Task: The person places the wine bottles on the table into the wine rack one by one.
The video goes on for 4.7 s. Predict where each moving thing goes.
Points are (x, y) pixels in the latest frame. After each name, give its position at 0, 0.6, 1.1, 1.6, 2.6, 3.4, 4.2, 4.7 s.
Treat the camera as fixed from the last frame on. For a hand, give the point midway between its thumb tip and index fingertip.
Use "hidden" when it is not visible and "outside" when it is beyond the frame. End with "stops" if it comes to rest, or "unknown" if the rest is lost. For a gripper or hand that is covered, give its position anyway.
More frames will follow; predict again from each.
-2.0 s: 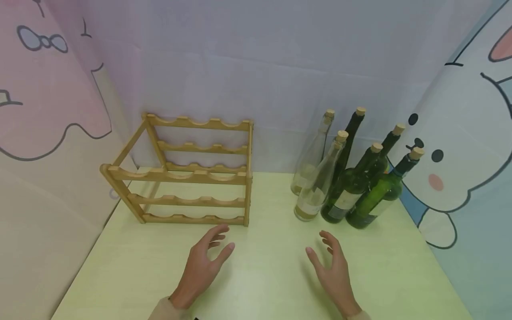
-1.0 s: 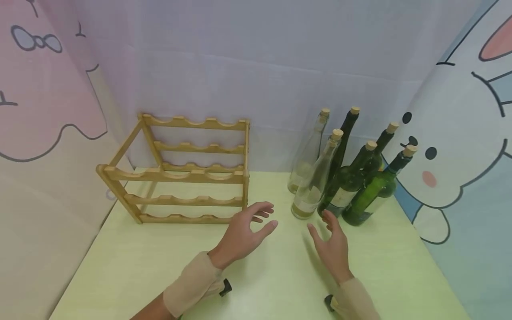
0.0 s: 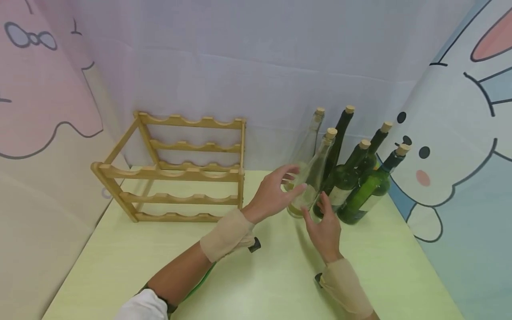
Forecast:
clear glass bottle with white and gold label: (310, 180) (310, 180) (305, 180) (304, 175) (290, 193) (274, 215) (267, 221) (262, 225)
left hand: (303, 177) (323, 159) (307, 158) (302, 161) (290, 174) (267, 213) (246, 230) (238, 248)
right hand: (312, 201) (309, 201) (299, 198) (290, 196) (288, 209) (292, 214) stops

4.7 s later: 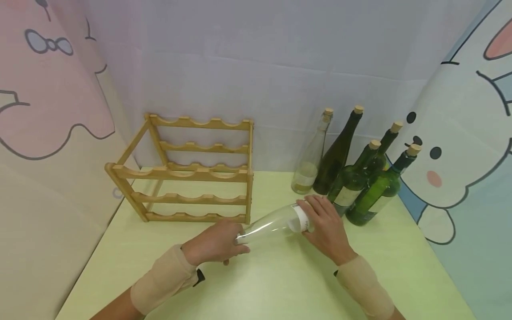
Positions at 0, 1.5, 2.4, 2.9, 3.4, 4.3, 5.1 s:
clear glass bottle with white and gold label: (270, 225) (260, 231) (237, 240) (220, 233) (203, 228) (183, 224) (182, 214)
left hand: (246, 248) (220, 249) (188, 254) (172, 248) (152, 245) (130, 252) (137, 253)
right hand: (299, 216) (292, 225) (294, 225) (289, 188) (274, 168) (244, 151) (244, 152)

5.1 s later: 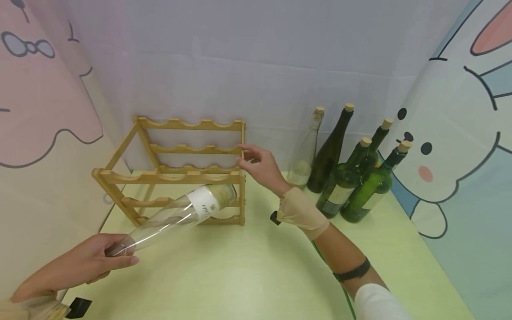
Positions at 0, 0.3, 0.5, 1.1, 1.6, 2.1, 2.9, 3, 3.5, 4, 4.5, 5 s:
clear glass bottle with white and gold label: (174, 218) (180, 220) (185, 220) (193, 219) (199, 219) (207, 214) (215, 203) (216, 202) (217, 193) (219, 186) (220, 179) (220, 176)
left hand: (128, 260) (135, 268) (145, 270) (163, 273) (177, 272) (191, 268) (208, 257) (209, 256) (215, 249) (220, 237) (222, 227) (223, 221)

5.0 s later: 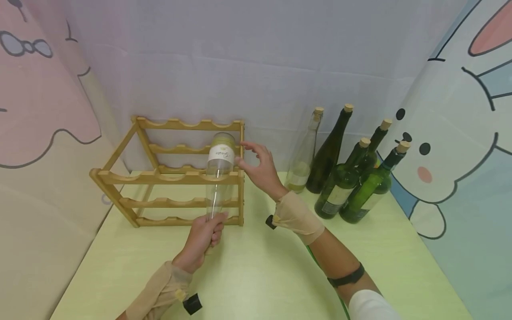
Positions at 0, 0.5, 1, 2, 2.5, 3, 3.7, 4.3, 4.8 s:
left hand: (222, 221) (224, 214) (224, 209) (223, 210) (226, 213) (223, 214) (226, 211) (204, 214) (163, 211)
right hand: (237, 151) (237, 150) (238, 150) (237, 149) (238, 149) (238, 150) (248, 149) (302, 175) (349, 184)

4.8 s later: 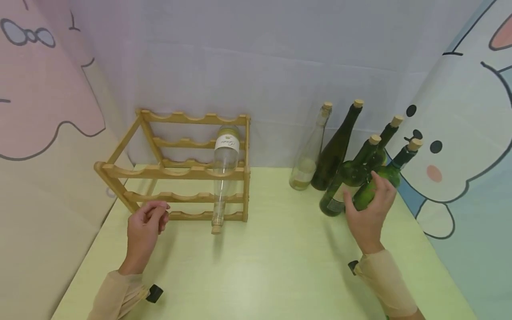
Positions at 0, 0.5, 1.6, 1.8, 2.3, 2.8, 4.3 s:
green wine bottle with white and gray label: (348, 179) (348, 179) (341, 180) (340, 179) (331, 189) (328, 194) (316, 209)
left hand: (167, 206) (157, 197) (167, 198) (171, 200) (186, 205) (221, 218) (269, 210)
right hand: (357, 182) (353, 181) (328, 193) (326, 196) (318, 206) (318, 208) (329, 206)

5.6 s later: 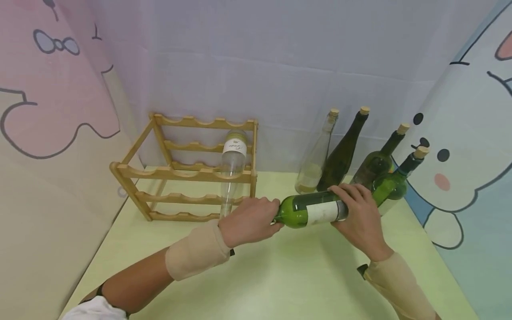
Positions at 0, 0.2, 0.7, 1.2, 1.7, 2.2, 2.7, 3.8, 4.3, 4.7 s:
green wine bottle with white and gray label: (307, 210) (305, 211) (300, 212) (295, 212) (290, 216) (272, 220) (250, 218) (215, 214) (196, 218) (182, 218)
left hand: (276, 223) (272, 223) (264, 224) (257, 224) (247, 228) (232, 230) (213, 231) (180, 228) (158, 238) (145, 242)
right hand: (331, 205) (330, 206) (324, 209) (323, 208) (341, 193) (336, 187) (296, 168) (250, 152) stops

